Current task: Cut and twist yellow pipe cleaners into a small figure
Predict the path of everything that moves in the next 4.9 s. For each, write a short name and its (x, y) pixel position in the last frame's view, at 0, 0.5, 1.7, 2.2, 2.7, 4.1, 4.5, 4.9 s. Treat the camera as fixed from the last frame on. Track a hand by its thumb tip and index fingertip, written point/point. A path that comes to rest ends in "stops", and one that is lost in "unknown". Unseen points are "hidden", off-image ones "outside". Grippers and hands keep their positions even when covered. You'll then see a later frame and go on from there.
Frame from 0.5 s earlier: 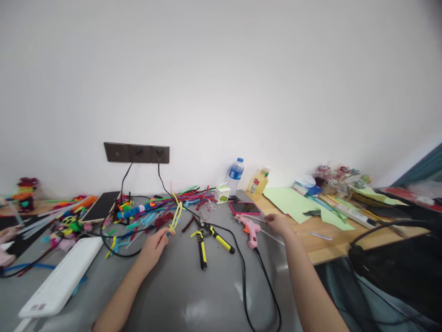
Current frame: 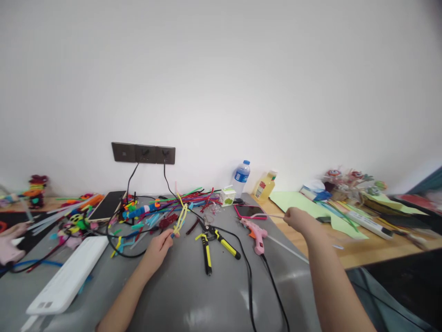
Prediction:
light pink pipe cleaner: (268, 216) (187, 189) hidden hidden hidden hidden hidden hidden
phone in a pink case: (250, 211) (250, 211) (250, 211) (250, 211) (226, 202) (156, 198) stops
right hand: (284, 219)/(284, 221) (196, 188)/(193, 188) (248, 209)/(247, 208) (263, 220)/(254, 207) (228, 205)/(226, 198) (188, 191)/(179, 188) (195, 254)/(199, 232) (180, 245)/(183, 226)

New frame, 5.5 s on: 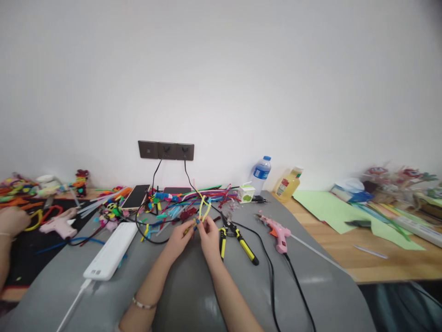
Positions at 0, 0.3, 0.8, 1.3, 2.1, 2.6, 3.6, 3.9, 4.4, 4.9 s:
yellow pipe cleaner: (201, 210) (207, 221) (208, 222) (202, 227) (212, 230) (211, 232) (209, 235) stops
yellow pipe cleaner: (207, 213) (211, 220) (213, 220) (211, 227) (212, 223) (215, 224) (209, 226) stops
left hand: (195, 228)/(199, 224) (198, 235)/(200, 225) (195, 231)/(197, 224) (182, 216)/(196, 217) (191, 238)/(194, 215) (192, 230)/(198, 219) (191, 231)/(194, 230) (194, 232)/(194, 230) (193, 232)/(194, 228) (193, 230)/(192, 232)
right hand: (198, 222)/(195, 222) (208, 219)/(207, 224) (207, 221)/(205, 224) (202, 225)/(202, 229) (213, 220)/(213, 222) (215, 219)/(213, 222) (206, 223)/(204, 225) (202, 226)/(201, 229) stops

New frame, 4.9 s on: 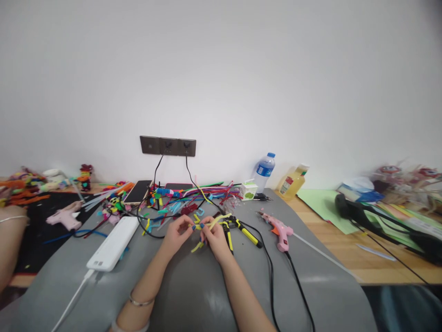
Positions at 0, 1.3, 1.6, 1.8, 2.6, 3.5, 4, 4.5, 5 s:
yellow pipe cleaner: (207, 231) (206, 233) (206, 232) (206, 231) (207, 241) (204, 234) (203, 233) (185, 210) (188, 219)
yellow pipe cleaner: (210, 224) (212, 227) (211, 225) (211, 226) (209, 230) (210, 228) (206, 222) (212, 217) (211, 215)
left hand: (193, 226)/(193, 227) (193, 225)/(192, 228) (192, 225)/(191, 227) (192, 224)/(191, 225) (195, 230)/(193, 230) (195, 228)/(195, 230) (188, 220)/(186, 220) (177, 215)/(175, 215) (185, 218)/(183, 218)
right hand: (201, 223)/(201, 225) (202, 223)/(202, 225) (202, 222)/(202, 224) (203, 222)/(202, 225) (203, 231)/(201, 234) (198, 229)/(200, 230) (200, 227)/(201, 217) (220, 220)/(225, 206) (199, 233)/(191, 231)

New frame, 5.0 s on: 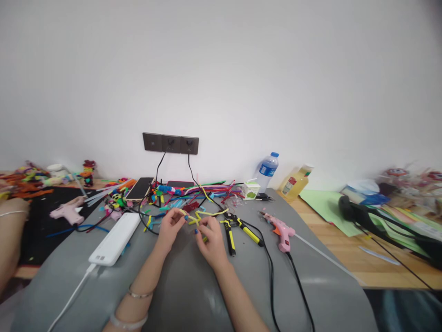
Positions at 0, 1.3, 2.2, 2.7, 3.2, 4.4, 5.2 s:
yellow pipe cleaner: (190, 217) (207, 224) (208, 225) (208, 224) (207, 225) (197, 224) (201, 224)
left hand: (186, 216)/(185, 216) (195, 228)/(200, 228) (196, 228)/(198, 229) (194, 225)/(197, 225) (196, 225)/(196, 223) (197, 226)/(193, 220) (197, 224)/(193, 224)
right hand: (200, 231)/(193, 229) (210, 220)/(210, 223) (212, 220)/(213, 222) (205, 223)/(207, 222) stops

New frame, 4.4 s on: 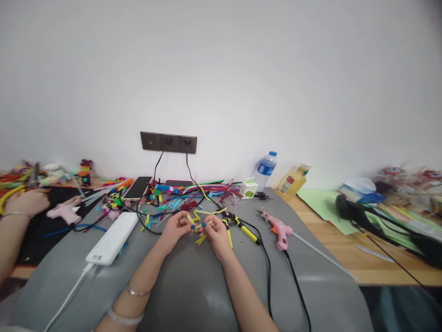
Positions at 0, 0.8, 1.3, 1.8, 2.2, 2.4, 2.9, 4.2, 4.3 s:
left hand: (195, 225)/(190, 219) (194, 223)/(191, 223) (196, 225)/(191, 226) (198, 227)/(195, 223) (197, 226)/(198, 225) (197, 228)/(201, 227) (199, 228)/(194, 229) (198, 229)/(198, 233) (197, 230)/(198, 234)

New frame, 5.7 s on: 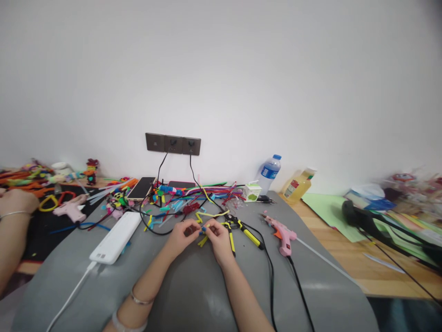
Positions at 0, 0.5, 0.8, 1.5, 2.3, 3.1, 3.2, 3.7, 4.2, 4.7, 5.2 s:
yellow pipe cleaner: (213, 215) (213, 215) (213, 215) (213, 215) (213, 215) (213, 215) (213, 215) (210, 216) (206, 218) (201, 221) (211, 221)
left hand: (200, 231)/(201, 232) (201, 233)/(203, 236) (197, 228)/(197, 227) (198, 229)/(198, 230) (197, 227)/(198, 228) (198, 230)/(201, 228) (195, 226)/(199, 225) (186, 224)/(193, 218) (192, 223)/(194, 224) (187, 217)/(185, 217) (194, 225)/(196, 223)
right hand: (203, 227)/(205, 230) (207, 224)/(209, 227) (211, 224)/(209, 224) (202, 227)/(200, 228) (209, 223)/(208, 222) (215, 224)/(212, 219) (212, 227)/(207, 220) (209, 229)/(202, 215) (200, 234)/(189, 233) (210, 224)/(209, 223) (216, 223)/(213, 221)

